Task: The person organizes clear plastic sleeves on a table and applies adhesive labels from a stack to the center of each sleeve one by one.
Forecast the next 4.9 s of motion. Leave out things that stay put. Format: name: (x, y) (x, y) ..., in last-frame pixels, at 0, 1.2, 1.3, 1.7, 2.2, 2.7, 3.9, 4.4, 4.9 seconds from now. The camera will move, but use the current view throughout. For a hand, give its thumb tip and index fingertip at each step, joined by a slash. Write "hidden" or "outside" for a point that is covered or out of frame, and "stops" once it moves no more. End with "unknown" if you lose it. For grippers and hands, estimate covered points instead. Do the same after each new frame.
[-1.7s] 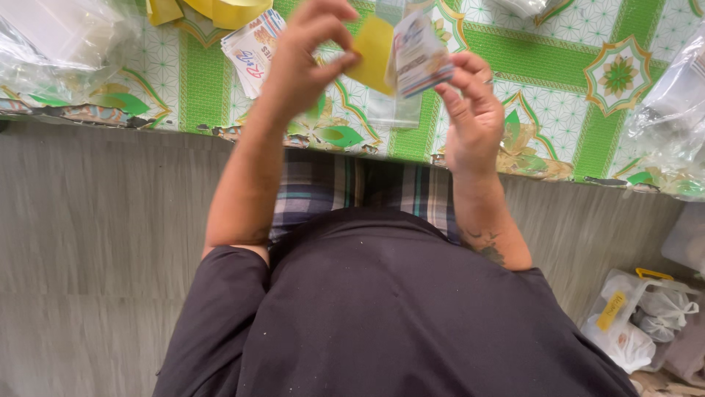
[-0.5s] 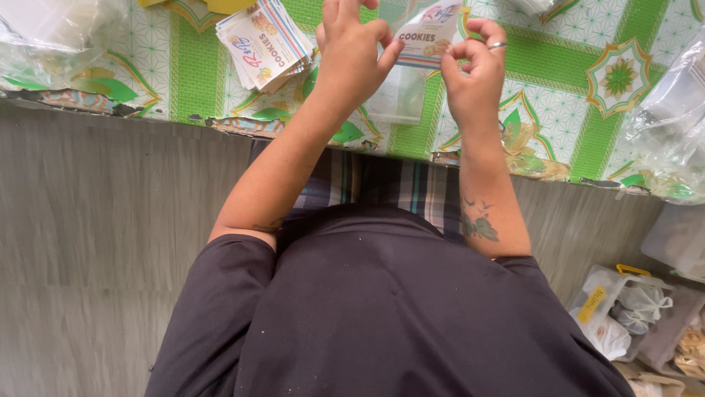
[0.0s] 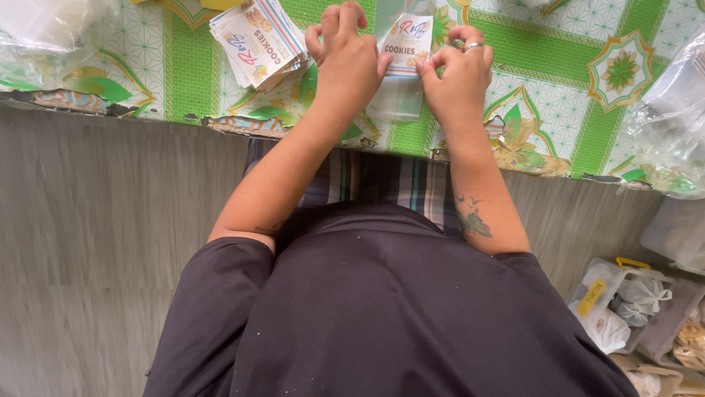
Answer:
clear plastic sleeve: (401, 55) (399, 46) (401, 43) (410, 37) (411, 33) (405, 37) (406, 38) (399, 40) (408, 46)
left hand: (389, 61)/(372, 53) (386, 71)/(387, 7) (386, 71)/(385, 5) (391, 67)/(378, 2) (400, 111)/(367, 35) (383, 99)/(371, 85) (381, 104)/(372, 98) (376, 109)/(379, 94) (374, 112)/(375, 109)
right hand: (419, 64)/(433, 71) (410, 71)/(426, 29) (410, 73)/(428, 24) (390, 128)/(397, 90) (405, 100)/(404, 92) (398, 100)/(408, 93) (409, 102)/(410, 89) (405, 104)/(409, 98) (413, 97)/(424, 90)

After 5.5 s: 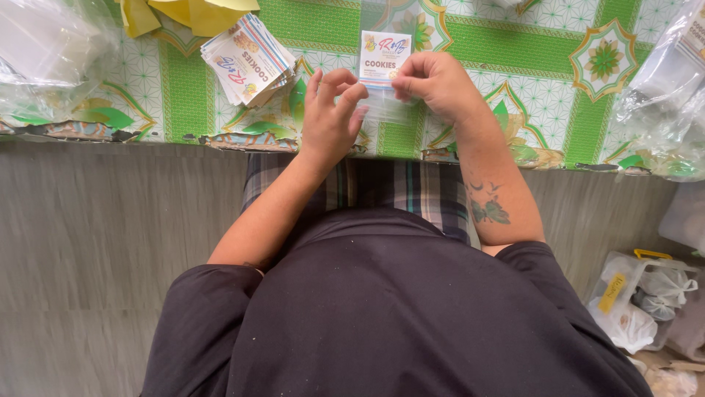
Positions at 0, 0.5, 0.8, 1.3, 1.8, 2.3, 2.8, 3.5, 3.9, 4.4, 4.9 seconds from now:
cookies label sticker: (246, 63) (246, 63) (246, 63) (246, 63) (246, 63) (254, 67) (376, 120) (364, 126) (363, 127) (360, 132) (353, 98)
left hand: (364, 109)/(362, 91) (358, 109)/(364, 99) (361, 115)/(363, 90) (354, 98)/(336, 70) (336, 109)/(331, 85) (246, 67)/(243, 48) (371, 119)/(374, 103) (359, 105)/(360, 84) (358, 108)/(359, 92) (352, 112)/(359, 101) (377, 118)/(366, 110)
right hand: (396, 82)/(400, 84) outside unknown

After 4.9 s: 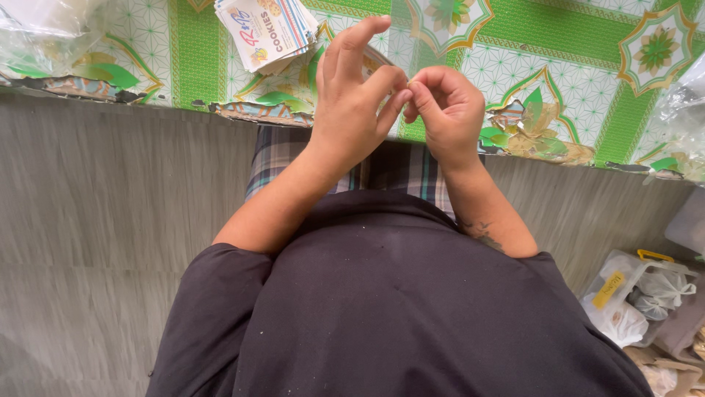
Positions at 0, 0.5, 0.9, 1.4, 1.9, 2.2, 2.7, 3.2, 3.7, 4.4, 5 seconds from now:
cookies label sticker: (380, 71) (380, 65) (395, 57) (408, 52) (418, 78) (404, 94) (463, 36) (462, 5) (426, 19) (410, 20) (415, 21)
yellow backing paper: hidden hidden hidden (426, 85) (397, 55) (385, 99) hidden hidden hidden hidden hidden
left hand: (405, 95)/(395, 85) (403, 95)/(391, 94) (410, 92)/(395, 86) (416, 94)/(404, 88) (410, 77)/(408, 64) (388, 85)/(403, 45) unknown
right hand: (414, 85)/(414, 85) (411, 85)/(411, 92) (422, 80)/(423, 82) (440, 67)/(436, 74) (418, 79)/(431, 73) (426, 78)/(425, 73) (468, 52)/(497, 31) (438, 48)/(483, 6) (441, 28)/(456, 31) (420, 24)/(445, 15) (438, 22)/outside

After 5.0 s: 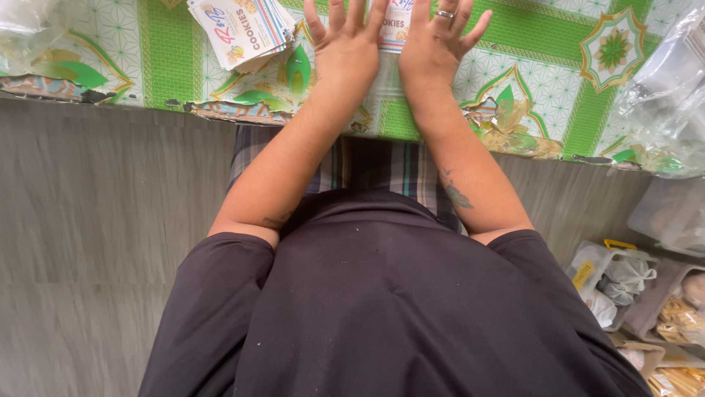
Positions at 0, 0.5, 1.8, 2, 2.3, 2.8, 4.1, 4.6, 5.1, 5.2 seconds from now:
clear plastic sleeve: (392, 39) (375, 38) hidden hidden hidden hidden hidden hidden hidden hidden
cookies label sticker: (238, 24) (238, 24) (238, 24) (238, 24) (238, 24) (234, 8) (388, 102) (391, 111) (391, 118) (390, 120)
left hand: (377, 29)/outside (383, 42)/outside (388, 116)/(358, 44) (387, 116)/(345, 42) (379, 108)/(357, 42) (254, 39)/(251, 13) (380, 90)/(387, 65) (385, 97)/(397, 75) (379, 107)/(402, 82) (377, 107)/(400, 81)
right hand: (419, 24)/outside (389, 111)/(394, 73) unknown

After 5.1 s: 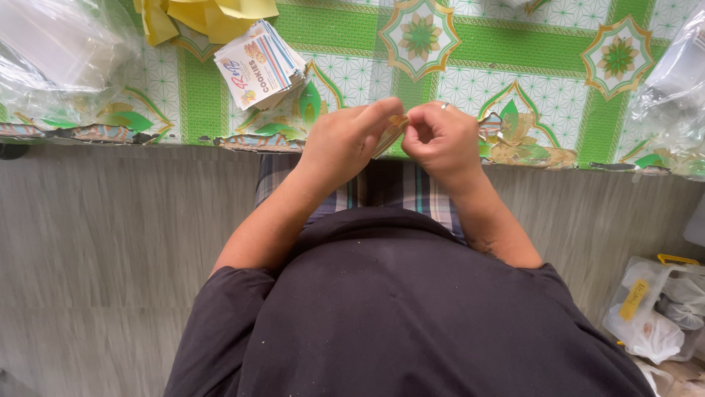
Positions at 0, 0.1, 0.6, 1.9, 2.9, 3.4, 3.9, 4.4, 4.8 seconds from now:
cookies label sticker: (389, 133) (388, 135) (386, 132) (397, 104) (451, 30) (425, 53) (412, 53) (403, 61) (401, 59)
clear plastic sleeve: (397, 55) (397, 55) (397, 55) (397, 55) (397, 55) (397, 55) (397, 55) (397, 55) (381, 71)
left hand: (380, 125)/(397, 102) (379, 126)/(395, 101) (376, 120)/(389, 96) (366, 129)/(376, 74) unknown
right hand: (410, 126)/(408, 118) (408, 124)/(406, 116) (411, 120)/(405, 118) (412, 114)/(411, 101) (460, 94)/(448, 68) (433, 69)/(445, 72) (424, 68)/(433, 76) (407, 79)/(427, 76) (409, 76)/(427, 46)

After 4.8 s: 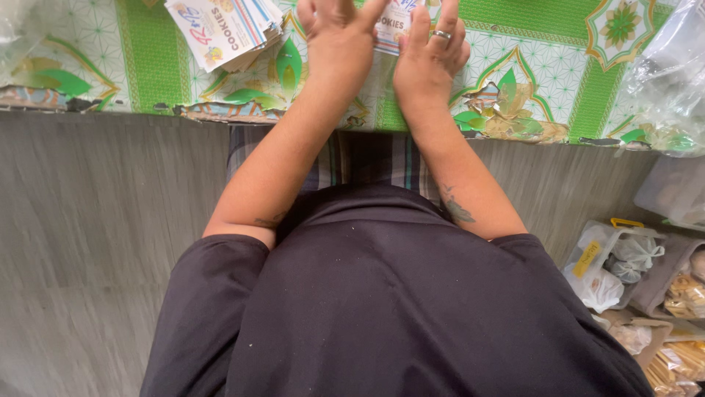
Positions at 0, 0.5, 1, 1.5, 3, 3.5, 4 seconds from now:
cookies label sticker: (394, 22) (383, 13) (383, 24) (380, 27) hidden hidden hidden
clear plastic sleeve: (388, 42) (367, 8) (346, 26) (321, 31) hidden hidden hidden
cookies label sticker: (216, 24) (216, 24) (216, 24) (216, 24) (214, 14) (197, 5) (341, 80)
left hand: (371, 27)/outside (374, 72)/outside (367, 95)/(355, 32) (377, 110)/(353, 31) (238, 53)/(221, 16) (201, 37)/(183, 12) (338, 110)/(345, 103)
right hand: (401, 42)/(423, 8) (388, 104)/(387, 62) (384, 109)/(401, 57) (389, 104)/(385, 78) unknown

